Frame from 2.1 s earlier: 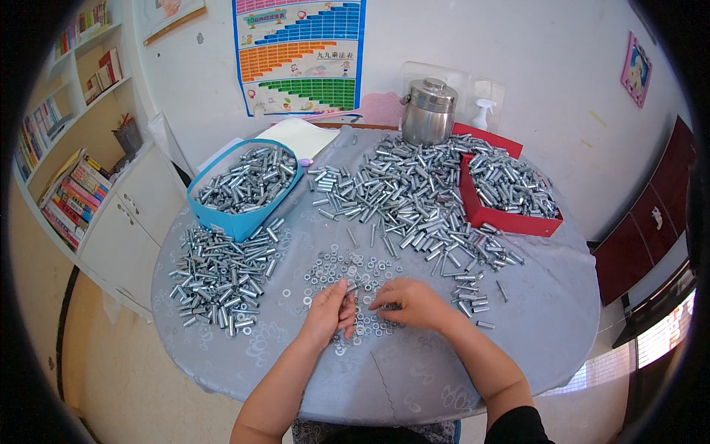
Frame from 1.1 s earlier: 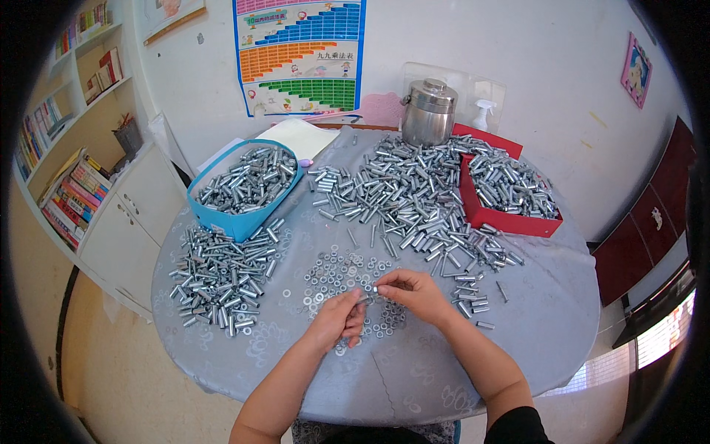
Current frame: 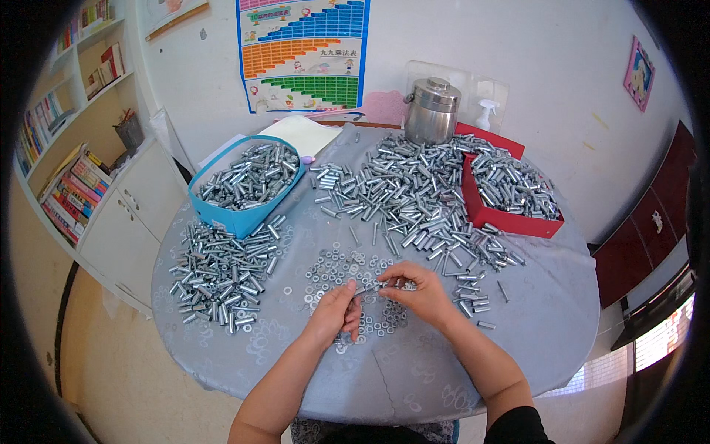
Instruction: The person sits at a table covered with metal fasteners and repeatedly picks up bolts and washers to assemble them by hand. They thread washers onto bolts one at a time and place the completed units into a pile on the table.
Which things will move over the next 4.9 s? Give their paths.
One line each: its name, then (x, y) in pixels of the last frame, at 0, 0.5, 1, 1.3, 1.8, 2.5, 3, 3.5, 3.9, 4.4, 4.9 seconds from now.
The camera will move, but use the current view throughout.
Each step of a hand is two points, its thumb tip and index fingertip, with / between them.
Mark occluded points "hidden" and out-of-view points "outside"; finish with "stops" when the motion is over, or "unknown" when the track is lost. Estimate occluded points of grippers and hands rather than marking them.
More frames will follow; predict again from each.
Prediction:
silver sleeved bolt: (365, 290) (368, 295) (361, 288) (367, 290) (463, 239) hidden hidden hidden hidden hidden hidden
silver bolt: hidden hidden hidden hidden hidden hidden hidden (384, 286) (366, 293) (365, 291) (347, 286)
silver metal sleeve: hidden hidden hidden hidden hidden hidden (447, 272) (394, 269) (397, 263) (369, 288) (347, 286)
left hand: (353, 282)/(357, 304) (361, 288)/(361, 310) (349, 281)/(353, 303) (358, 286)/(362, 302) (348, 281)/(354, 287) (348, 281)/(353, 286) (353, 284)/(357, 289) (380, 305)/(381, 292) (366, 291)/(369, 293) (360, 284)/(370, 283) (339, 279)/(349, 283)
right hand: (383, 293)/(382, 279) (386, 285)/(385, 291) (388, 282)/(378, 283) (382, 287)/(375, 279) (464, 244)/(466, 235) (474, 266)/(469, 257) (454, 277)/(451, 265) (390, 279)/(391, 268) (400, 266)/(389, 262) (374, 295)/(370, 285) (371, 307)/(369, 294)

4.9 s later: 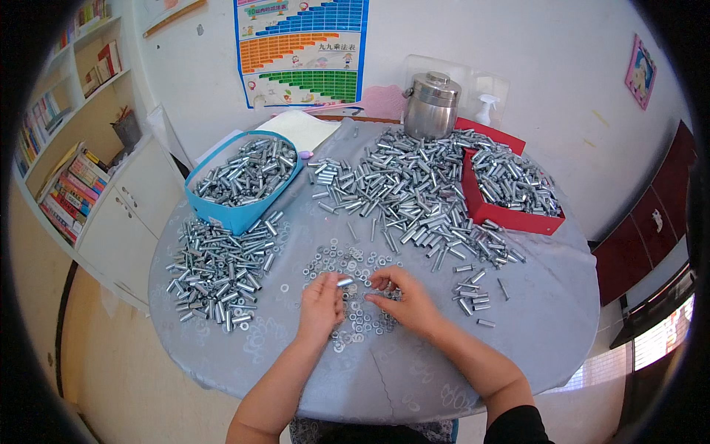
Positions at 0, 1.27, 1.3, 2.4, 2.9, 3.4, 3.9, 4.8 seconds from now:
silver bolt: (345, 283) (358, 292) (358, 292) (358, 279) (364, 281) (367, 283) (366, 282) (358, 278)
silver metal sleeve: (345, 283) (357, 292) (357, 292) (358, 279) (364, 281) (367, 283) (366, 282) (358, 278)
left hand: (336, 276)/(346, 280) (348, 281)/(357, 290) (348, 281)/(357, 290) (350, 283)/(354, 278) (354, 285)/(357, 282) (355, 285)/(360, 287) (353, 284)/(359, 289) (345, 278)/(354, 286)
right hand: (369, 305)/(367, 291) (379, 293)/(375, 283) (379, 293)/(375, 283) (380, 295)/(379, 288) (385, 280)/(385, 272) (383, 282)/(380, 273) (385, 282)/(383, 272) (386, 283)/(388, 271)

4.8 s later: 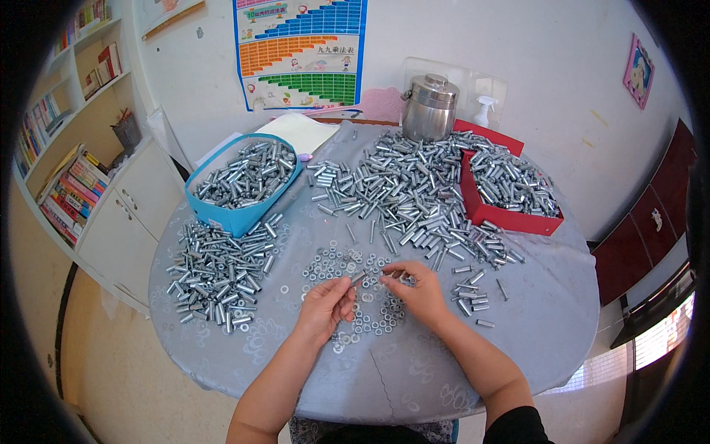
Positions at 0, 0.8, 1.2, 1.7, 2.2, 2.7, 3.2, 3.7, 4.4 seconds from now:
silver bolt: (357, 280) (361, 281) (362, 281) (370, 287) (491, 227) hidden hidden hidden hidden
silver metal sleeve: (357, 280) (361, 281) (361, 281) (369, 287) (491, 227) hidden hidden hidden hidden
left hand: (344, 279)/(353, 287) (349, 283)/(354, 288) (348, 283)/(353, 286) (355, 289)/(359, 286) (345, 281)/(352, 276) (342, 280)/(349, 277) (343, 281)/(350, 279) (348, 284)/(355, 280) (375, 303)/(369, 284)
right hand: (384, 284)/(387, 272) (391, 275)/(381, 282) (391, 274)/(379, 281) (375, 291)/(370, 279) (489, 231)/(494, 226) (466, 243)/(470, 238) (460, 250)/(462, 250) (448, 264)/(453, 254) (374, 295)/(368, 290)

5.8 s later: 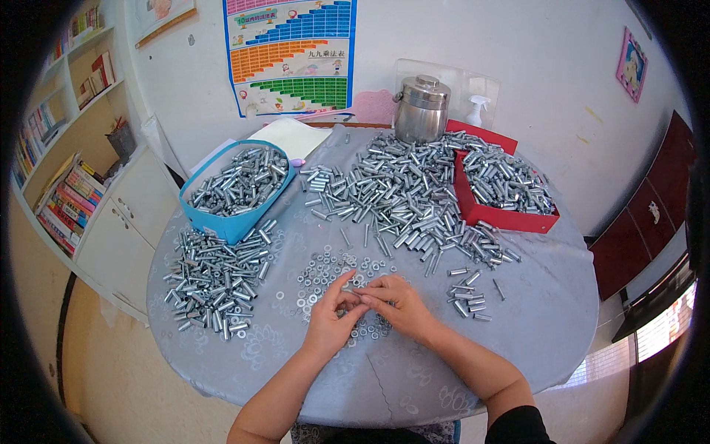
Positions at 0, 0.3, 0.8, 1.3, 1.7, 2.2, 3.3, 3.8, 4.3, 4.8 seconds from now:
left hand: (366, 307)/(352, 272) (343, 289)/(339, 272) (339, 285)/(336, 275) (333, 282)/(334, 280) (341, 287)/(343, 287) (336, 283)/(337, 285) stops
right hand: (369, 299)/(363, 286) (379, 302)/(384, 294) (377, 305)/(380, 297) (364, 304)/(369, 297) (372, 292)/(372, 283) (377, 295)/(379, 289) (375, 292)/(369, 282) (372, 297)/(370, 287) (376, 289)/(373, 276) (382, 278)/(376, 288)

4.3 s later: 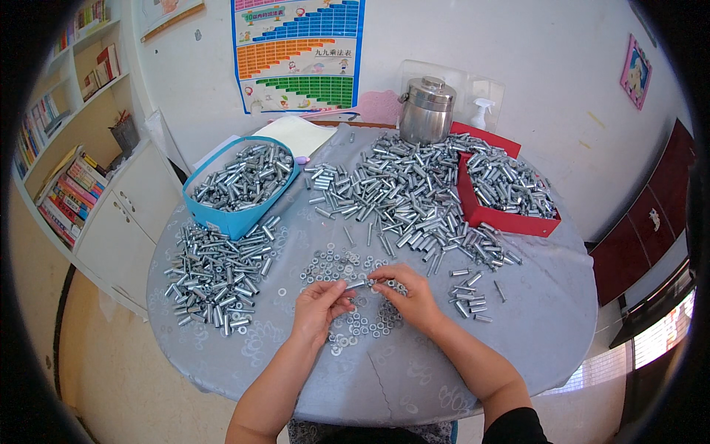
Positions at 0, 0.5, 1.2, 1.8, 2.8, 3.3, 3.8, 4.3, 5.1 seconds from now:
silver sleeved bolt: (356, 284) (356, 283) (355, 284) (431, 240) hidden hidden hidden hidden hidden
silver sleeved bolt: hidden hidden hidden hidden hidden hidden (367, 289) (368, 291) (350, 293)
left hand: (340, 283)/(340, 286) (339, 282)/(339, 284) (338, 281)/(338, 282) (341, 283)/(346, 282) (334, 280)/(340, 280) (339, 282)/(344, 281) (364, 299)/(364, 284) (369, 305)/(364, 293) (351, 290)/(348, 273)
right hand: (377, 288)/(375, 275) (384, 277)/(377, 287) (385, 279)/(373, 279) (429, 251)/(431, 239) (455, 252)/(452, 245) (447, 249)/(451, 240) (369, 299)/(369, 294) (376, 287)/(375, 266) (403, 310)/(396, 301)

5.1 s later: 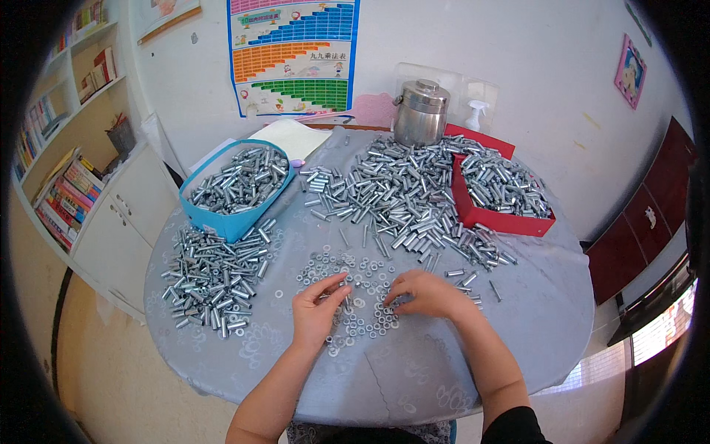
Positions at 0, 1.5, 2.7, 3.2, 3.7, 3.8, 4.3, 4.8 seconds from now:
left hand: (348, 291)/(344, 275) (338, 284)/(335, 287) (332, 282)/(334, 285) (334, 282)/(333, 287) (343, 288)/(342, 293) (343, 288)/(342, 293) (337, 284)/(337, 290) (335, 282)/(338, 288)
right hand: (400, 310)/(392, 302) (374, 289)/(371, 280) (373, 294)/(369, 285) (379, 320)/(378, 315) (376, 288)/(375, 284) (375, 288)/(372, 283) (387, 309)/(379, 299) (380, 299)/(381, 293)

